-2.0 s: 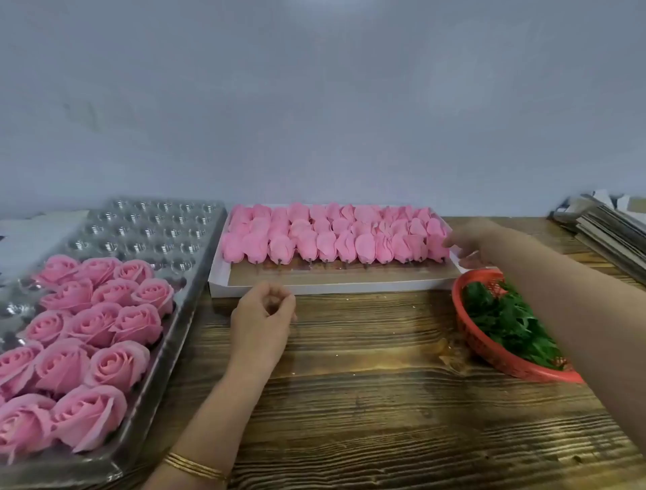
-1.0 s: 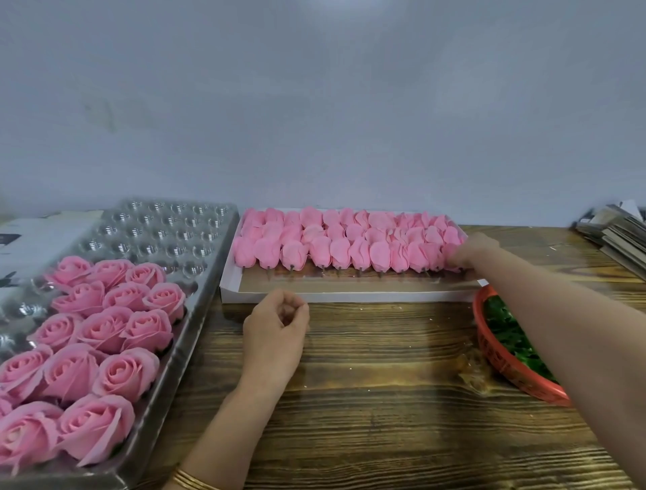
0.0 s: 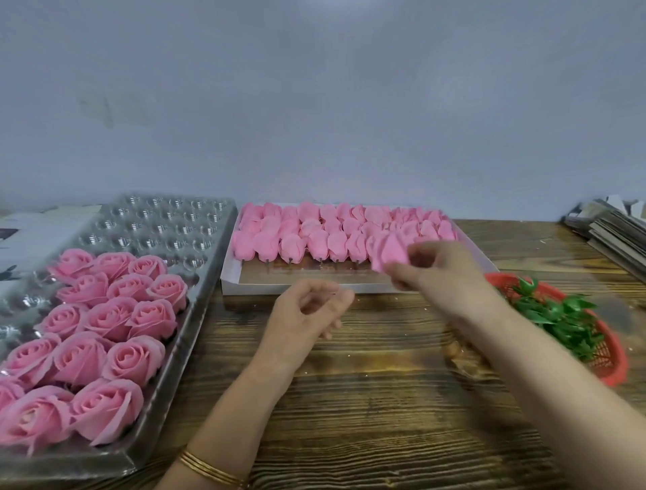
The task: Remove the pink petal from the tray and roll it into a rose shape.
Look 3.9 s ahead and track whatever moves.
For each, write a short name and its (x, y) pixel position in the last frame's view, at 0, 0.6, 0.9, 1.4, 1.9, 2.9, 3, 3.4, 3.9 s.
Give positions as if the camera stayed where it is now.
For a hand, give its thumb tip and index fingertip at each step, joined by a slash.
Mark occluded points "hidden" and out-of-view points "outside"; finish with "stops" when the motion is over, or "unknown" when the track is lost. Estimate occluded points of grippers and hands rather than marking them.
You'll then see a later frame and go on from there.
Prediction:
pink rose bud: (389, 252) (329, 303) (330, 304) (326, 305) (341, 330) (314, 302) stops
left hand: (354, 294)/(342, 291) (366, 313)/(363, 306) (361, 313)/(364, 308) (356, 305)/(353, 310) (370, 336)/(367, 331) (347, 302)/(346, 310) (349, 302)/(349, 311) (353, 304)/(355, 312) (352, 300)/(359, 309)
right hand: (387, 268)/(393, 278) (326, 334)/(330, 309) (331, 332)/(349, 308) (352, 316)/(349, 306) (336, 315)/(339, 317) (313, 343)/(317, 327) (314, 347)/(315, 331) stops

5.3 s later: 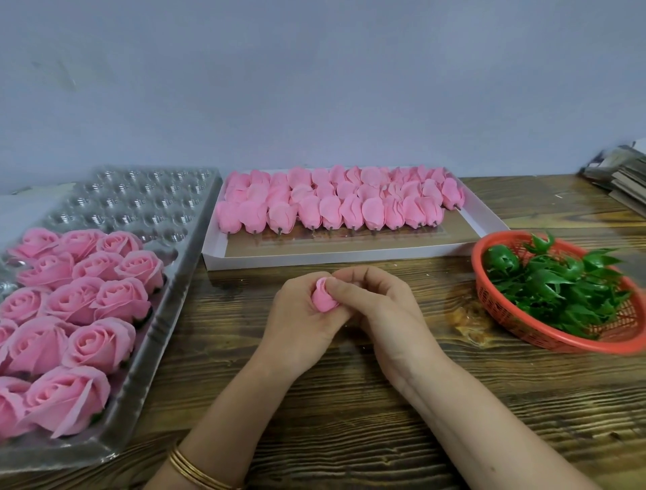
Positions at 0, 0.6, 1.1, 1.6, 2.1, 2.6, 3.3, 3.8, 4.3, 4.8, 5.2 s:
pink rose bud: (324, 295) (311, 282) (307, 280) (306, 278) (306, 278) (310, 280) (323, 297) (320, 288) (310, 280) stops
left hand: (360, 291)/(358, 298) (354, 270)/(350, 288) (345, 267)/(345, 282) (343, 268)/(352, 283) (341, 268)/(353, 279) (348, 276)/(355, 279) (358, 288)/(357, 294) (357, 278)/(348, 300) (349, 269)/(344, 288) (348, 267)/(346, 285) (348, 266)/(345, 293)
right hand: (319, 284)/(327, 283) (349, 287)/(335, 282) (301, 322)/(314, 305) (302, 323)/(303, 306) (311, 315)/(314, 315) (310, 324)/(305, 312) (321, 286)/(327, 279) (328, 265)/(322, 281) (303, 321)/(307, 284) (300, 324)/(309, 279) (302, 318)/(311, 289)

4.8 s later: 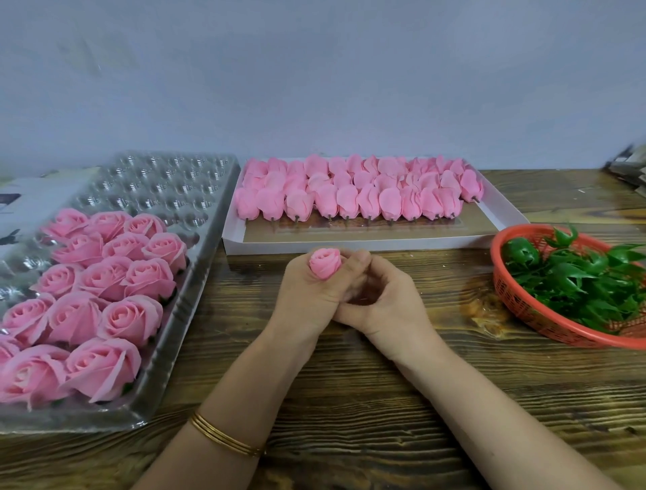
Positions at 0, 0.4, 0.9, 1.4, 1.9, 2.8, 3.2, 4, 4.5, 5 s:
pink rose bud: (325, 265) (324, 265) (327, 265) (330, 263) (327, 261) (340, 283) (334, 270) (325, 264) (326, 265) (315, 263)
left hand: (368, 255)/(364, 272) (368, 253)/(363, 280) (366, 252)/(361, 276) (367, 255)/(361, 270) (363, 260)/(354, 263) (378, 277)/(384, 271) (369, 261)/(368, 276) (366, 255)/(371, 266) (367, 260)/(371, 265) (354, 247)/(361, 260)
right hand: (318, 309)/(328, 265) (320, 303)/(329, 275) (319, 302)/(330, 281) (323, 303)/(333, 284) (353, 290)/(340, 276) (344, 269)/(341, 263) (364, 248)/(341, 265) (327, 306)/(330, 300) (328, 303)/(323, 272) (375, 264)/(374, 249)

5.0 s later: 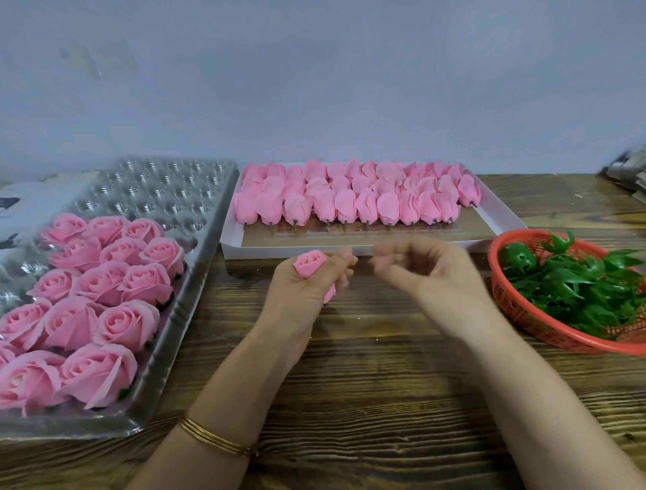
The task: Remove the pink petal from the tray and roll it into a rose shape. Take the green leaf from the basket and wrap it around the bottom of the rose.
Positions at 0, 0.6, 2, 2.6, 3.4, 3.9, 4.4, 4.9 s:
green leaf calyx: hidden hidden (486, 218) (358, 290) (336, 309) (336, 303) (335, 300) (331, 299)
left hand: (351, 252)/(358, 265) (350, 248)/(350, 277) (347, 246)/(346, 273) (339, 242)/(344, 268) (339, 243)/(339, 276) (343, 245)/(345, 284) (344, 242)/(348, 282) (336, 240)/(345, 280)
right hand: (372, 269)/(372, 255) (582, 214)/(587, 197) (459, 225)/(476, 205) (342, 307)/(352, 279) (318, 325)/(328, 300) (323, 317)/(322, 297) (317, 320)/(330, 287) (326, 325)/(325, 295)

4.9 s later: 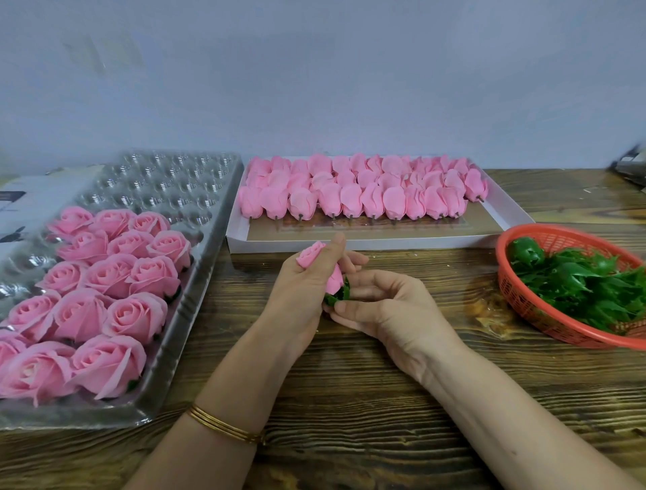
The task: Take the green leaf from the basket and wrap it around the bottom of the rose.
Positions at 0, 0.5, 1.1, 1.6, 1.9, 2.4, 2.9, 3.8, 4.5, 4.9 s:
left hand: (343, 233)/(352, 273) (340, 235)/(348, 273) (338, 234)/(345, 271) (336, 232)/(343, 269) stops
right hand: (333, 318)/(331, 289) (331, 312)/(331, 285) (339, 295)/(328, 290) (341, 296)/(324, 285) (339, 293)/(322, 285) (340, 293)/(323, 284) (338, 300)/(328, 282) (338, 298)/(328, 283) (336, 293)/(327, 285) (337, 300)/(328, 276)

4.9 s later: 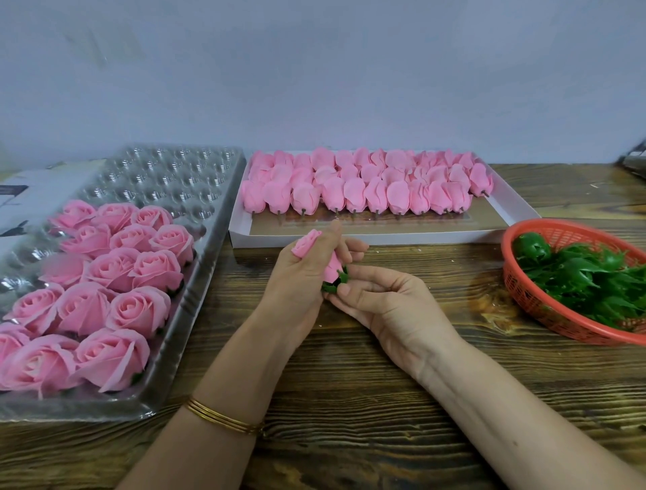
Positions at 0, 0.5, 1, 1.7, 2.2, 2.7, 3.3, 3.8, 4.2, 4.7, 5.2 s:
left hand: (339, 224)/(343, 261) (339, 224)/(358, 253) (339, 223)/(354, 256) (339, 220)/(353, 255) (340, 222)/(361, 252) (344, 226)/(371, 248) (346, 226)/(369, 251) (342, 225)/(370, 246) (349, 228)/(371, 240) (353, 233)/(375, 244) (353, 233)/(377, 240)
right hand: (341, 295)/(331, 271) (340, 286)/(330, 269) (343, 291)/(336, 267) (340, 288)/(333, 273) (343, 290)/(330, 266) (341, 292)/(335, 268) (338, 294)/(331, 268) (343, 275)/(326, 275) (343, 288)/(331, 269) (334, 296)/(332, 270) (337, 298)/(330, 269)

